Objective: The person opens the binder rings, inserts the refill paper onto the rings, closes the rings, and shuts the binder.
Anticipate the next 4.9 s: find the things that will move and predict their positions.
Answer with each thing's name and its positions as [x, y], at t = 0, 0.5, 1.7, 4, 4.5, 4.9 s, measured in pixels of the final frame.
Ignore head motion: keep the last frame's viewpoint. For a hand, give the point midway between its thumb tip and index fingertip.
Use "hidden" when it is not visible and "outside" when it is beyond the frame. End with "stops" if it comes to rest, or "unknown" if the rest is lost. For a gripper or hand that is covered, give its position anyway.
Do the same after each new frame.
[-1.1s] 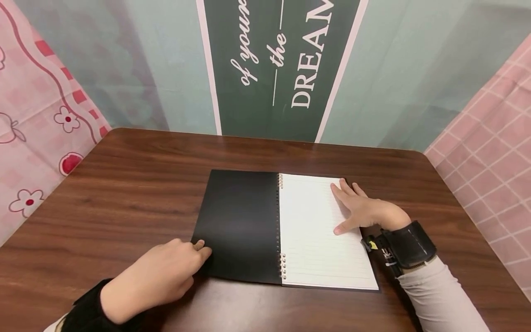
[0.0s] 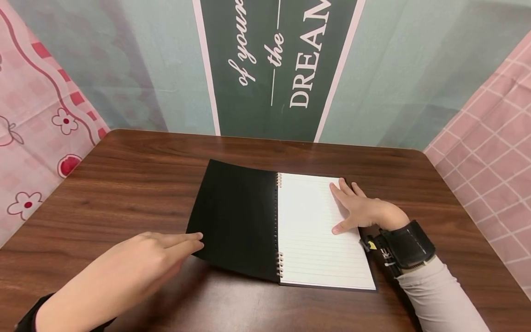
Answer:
black ring binder with lined paper: [280, 226] [286, 224] [313, 228] [324, 217] [322, 225] [321, 229]
left hand: [196, 257] [202, 262] [261, 253] [368, 263] [380, 283] [381, 292]

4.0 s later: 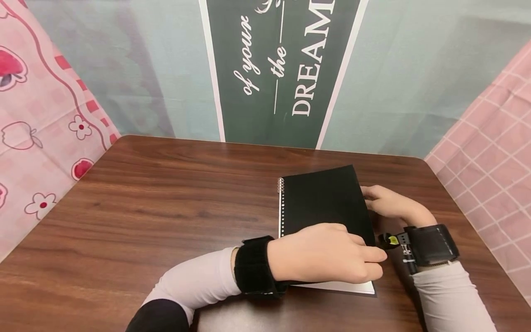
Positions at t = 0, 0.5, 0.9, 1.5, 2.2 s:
black ring binder with lined paper: [324, 219] [322, 229] [321, 232] stops
left hand: [364, 263] [377, 284] [378, 294] [381, 304] [341, 305]
right hand: [356, 200] [364, 192] [360, 197] [359, 199] [359, 204]

